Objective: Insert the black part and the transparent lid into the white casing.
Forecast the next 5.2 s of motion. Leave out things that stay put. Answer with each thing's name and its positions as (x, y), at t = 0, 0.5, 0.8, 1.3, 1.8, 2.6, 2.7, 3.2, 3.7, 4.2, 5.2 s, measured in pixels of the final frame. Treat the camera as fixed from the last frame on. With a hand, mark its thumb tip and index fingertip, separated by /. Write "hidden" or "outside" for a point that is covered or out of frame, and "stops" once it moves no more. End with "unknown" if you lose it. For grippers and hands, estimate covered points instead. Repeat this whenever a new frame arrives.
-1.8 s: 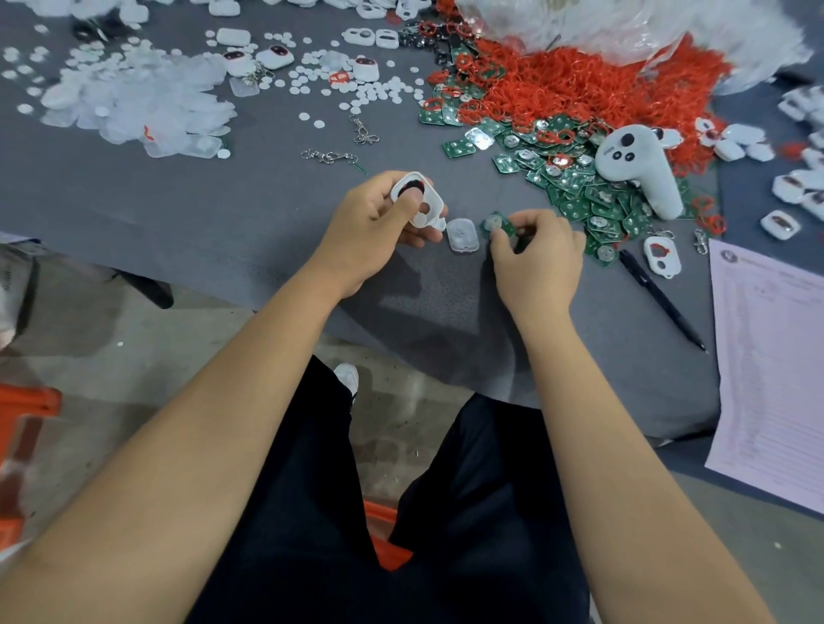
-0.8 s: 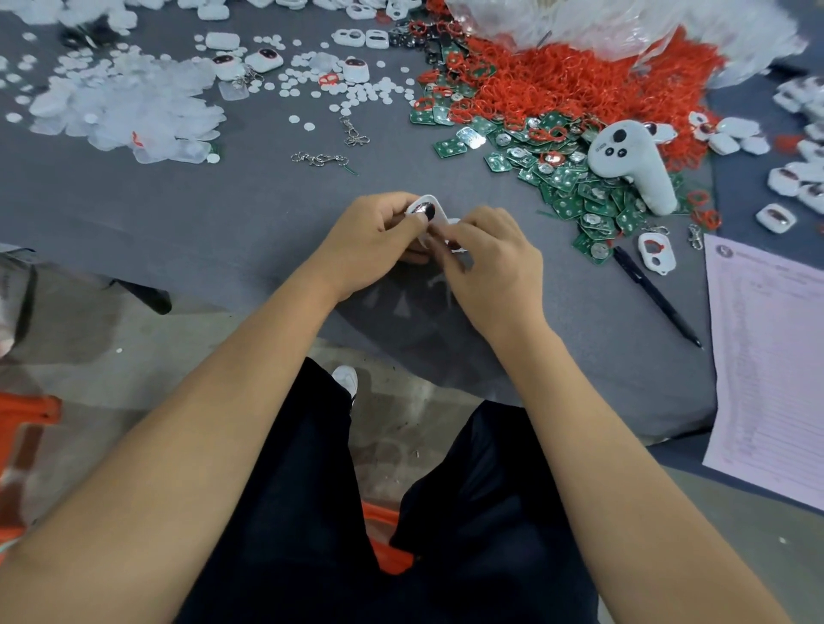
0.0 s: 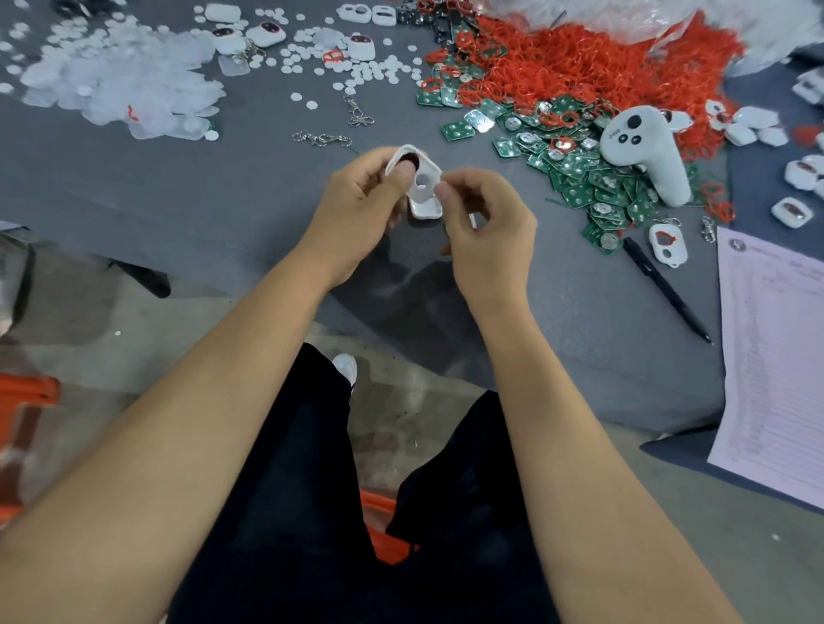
white casing with black insert: (415, 174) (424, 181) (423, 184) (426, 186) (428, 188) (429, 193) (430, 193) (430, 189) (424, 191) (427, 195) (431, 189)
left hand: (404, 166)/(421, 168) (411, 189)/(425, 175) (413, 190)/(429, 177) (423, 194)/(434, 183) (421, 195)/(431, 183) (421, 197)/(437, 190) (422, 195)/(437, 192) (423, 196)/(430, 194) (419, 193)/(426, 198) (426, 195)/(429, 203) (416, 189)/(435, 189)

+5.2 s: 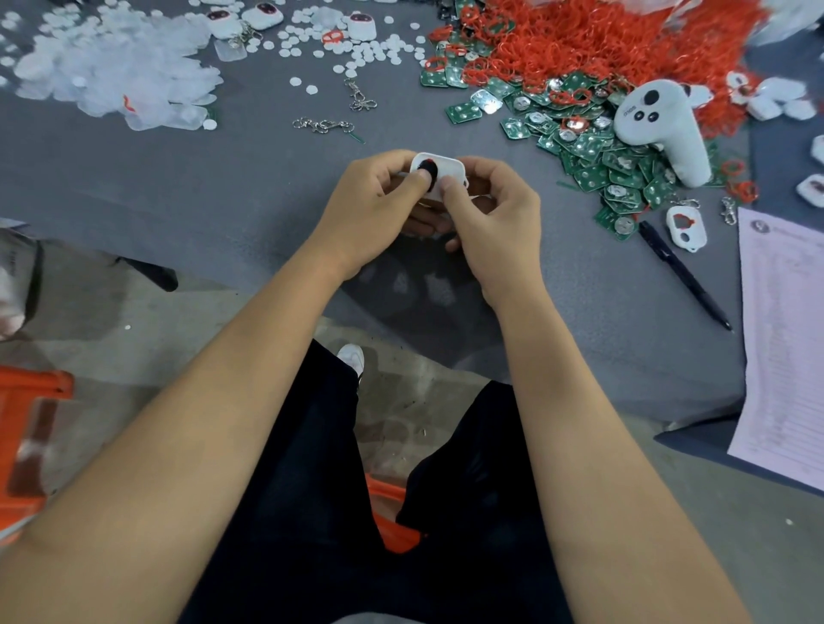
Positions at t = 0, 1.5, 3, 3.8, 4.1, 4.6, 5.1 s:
white casing with black insert: (438, 175) (441, 181) (437, 179) (416, 156) stops
transparent plastic lid: hidden hidden hidden (462, 209) (462, 209) (473, 184) (480, 172)
left hand: (422, 176)/(442, 174) (425, 176)/(444, 177) (422, 181)/(446, 170) (401, 156)/(420, 161) (383, 155)/(421, 163) (381, 153)/(420, 156) (383, 154)/(420, 156)
right hand: (450, 179)/(450, 170) (444, 189)/(437, 195) (452, 188)/(436, 181) (565, 191)/(545, 178) (483, 188)/(492, 176) (466, 190)/(484, 199) (471, 177)/(476, 187)

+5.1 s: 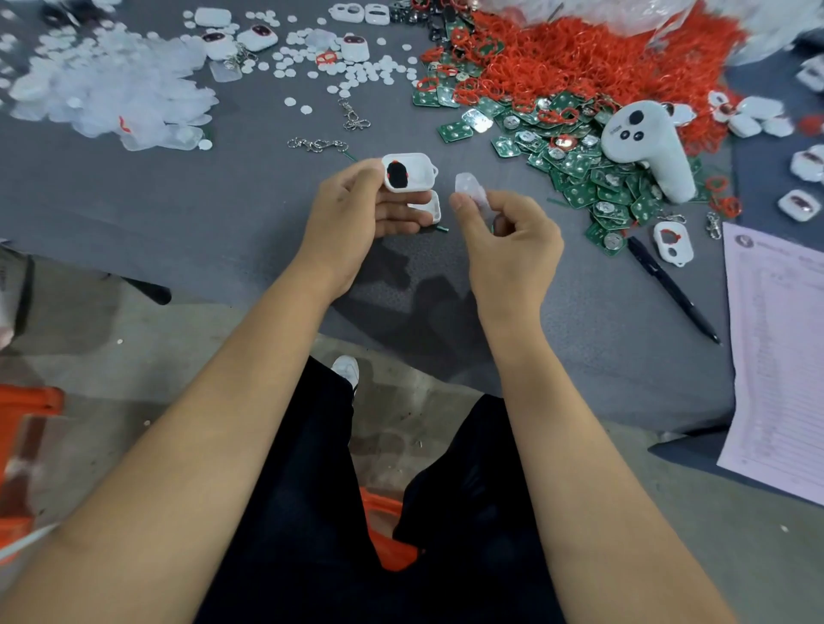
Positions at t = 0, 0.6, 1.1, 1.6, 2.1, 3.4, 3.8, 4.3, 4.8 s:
transparent plastic lid: (471, 192) (470, 171) (463, 185) (473, 194) (520, 193) (478, 179) (480, 179) (504, 202) (470, 200)
right hand: (463, 196)/(468, 207) (489, 210)/(495, 151) (486, 199)/(485, 161) (485, 190)/(478, 186) (547, 190)/(534, 192) (507, 188)/(490, 179) (504, 189)/(490, 186) (500, 195)/(500, 173) (486, 191)/(482, 172)

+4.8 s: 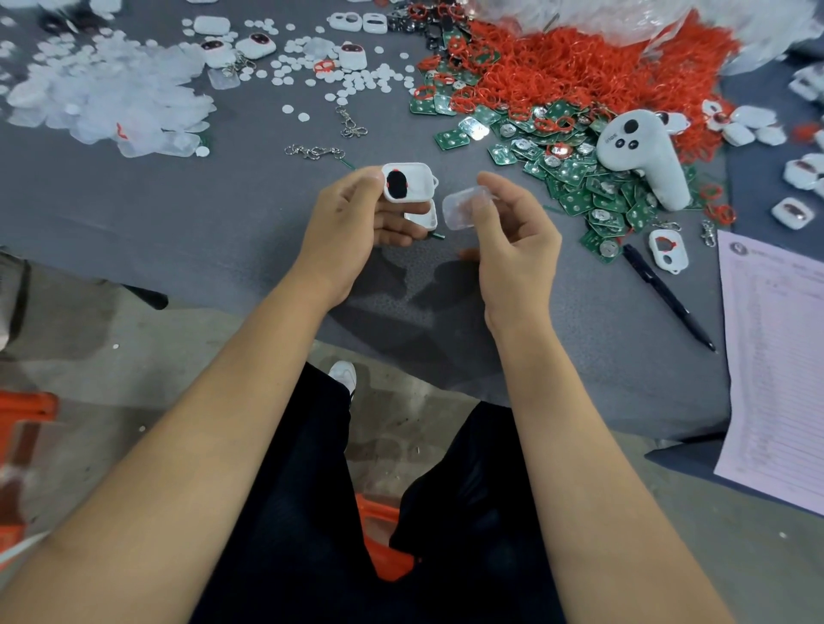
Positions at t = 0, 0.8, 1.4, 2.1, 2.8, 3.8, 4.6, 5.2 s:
white casing with black insert: (408, 183) (439, 210) (439, 211) (439, 211) (440, 210) (430, 198) (438, 218) (434, 222)
transparent plastic lid: (466, 208) (445, 207) (440, 210) (439, 210) (442, 210) (430, 198) (438, 218) (434, 222)
left hand: (377, 180)/(412, 182) (414, 194)/(445, 197) (417, 194)/(446, 198) (418, 195)/(446, 198) (415, 194)/(446, 190) (403, 187)/(435, 187) (415, 200)/(446, 201) (425, 215)/(437, 210)
right hand: (482, 199)/(478, 180) (474, 202)/(467, 194) (467, 204)/(457, 198) (461, 208)/(461, 195) (478, 199)/(464, 202) (469, 203)/(464, 195) (464, 214)/(450, 204) (458, 219)/(446, 207)

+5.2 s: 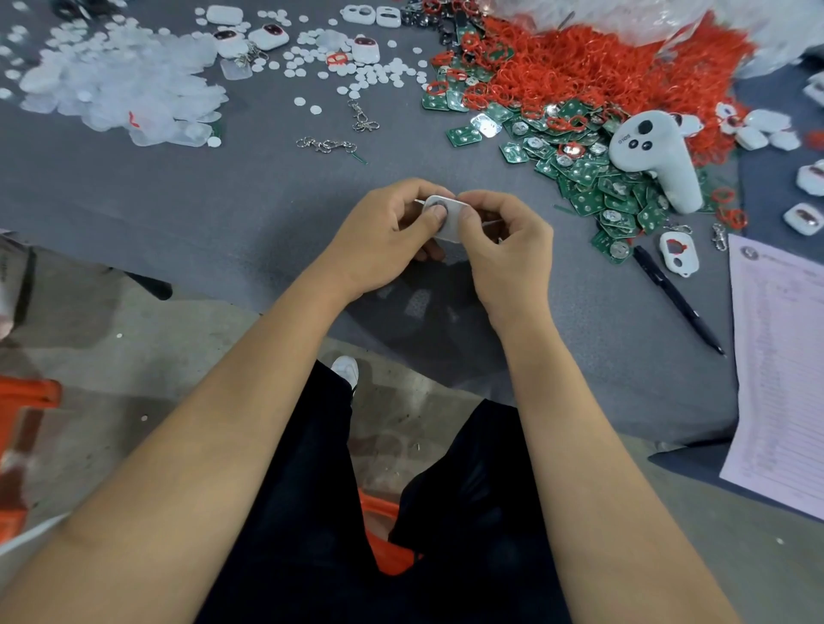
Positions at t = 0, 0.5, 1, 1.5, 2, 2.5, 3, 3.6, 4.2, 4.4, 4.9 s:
white casing with black insert: (445, 219) (435, 196) (439, 193) (441, 194) (444, 197) (446, 200) (445, 198) (440, 198) (439, 193) stops
transparent plastic lid: (445, 219) (435, 196) (439, 193) (440, 194) (442, 197) (445, 200) (445, 198) (442, 195) (439, 193) stops
green circuit board with coin battery: hidden (507, 242) (509, 244) (519, 244) (540, 233) (505, 234) (500, 177) (447, 198) (479, 194) (500, 194) (500, 192)
left hand: (437, 211)/(449, 207) (422, 185)/(440, 186) (405, 179)/(441, 180) (406, 182)/(440, 183) (410, 182)/(444, 185) (415, 184)/(446, 186) (417, 183)/(442, 187) (418, 181)/(445, 183) (413, 178)/(440, 178) (412, 177)/(439, 179) (405, 178)/(436, 176)
right hand: (470, 216)/(458, 204) (551, 208)/(531, 197) (502, 245)/(527, 229) (539, 221)/(521, 246) (529, 238)/(543, 204) (491, 238)/(489, 248) (506, 190)/(509, 170) (467, 200)/(466, 181) (483, 207)/(501, 198) (502, 207)/(516, 152) (501, 192)/(515, 188)

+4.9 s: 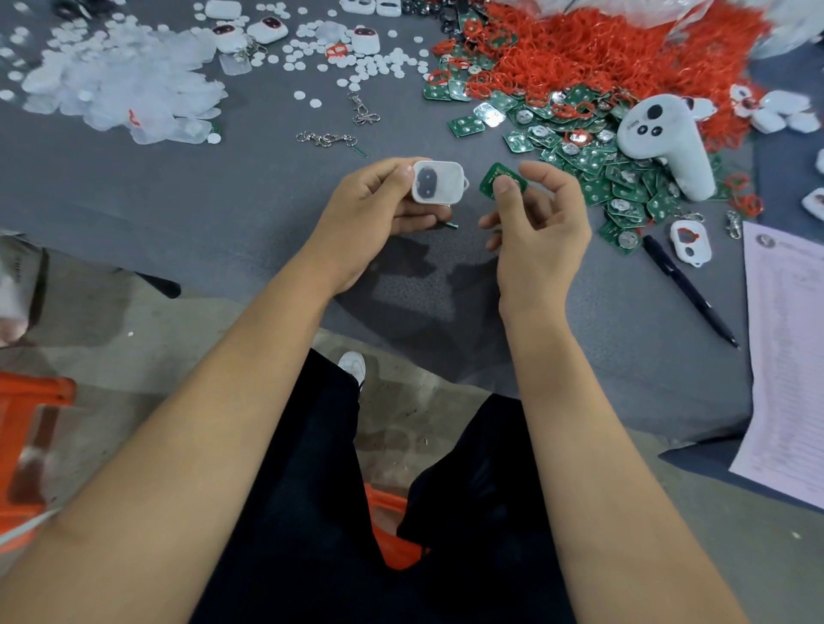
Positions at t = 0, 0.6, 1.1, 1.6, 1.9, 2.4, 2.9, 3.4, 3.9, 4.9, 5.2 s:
green circuit board with coin battery: (502, 183) (506, 172) (496, 169) (455, 187) (456, 186) (455, 186) (449, 188) stops
left hand: (406, 170)/(437, 167) (403, 166)/(434, 170) (406, 164)/(432, 160) (416, 172)/(445, 167) (417, 170)/(443, 165) (417, 173)/(443, 164) (420, 177)/(442, 168) (419, 175)/(442, 162) (422, 179)/(444, 167) stops
right hand: (504, 182)/(518, 178) (515, 183)/(529, 170) (506, 184)/(513, 160) (478, 192)/(482, 166) (478, 192)/(476, 172) (477, 195)/(474, 175) (473, 196)/(468, 174) (467, 196)/(469, 176) (470, 197)/(467, 191) (461, 199)/(470, 191) (460, 199)/(467, 191)

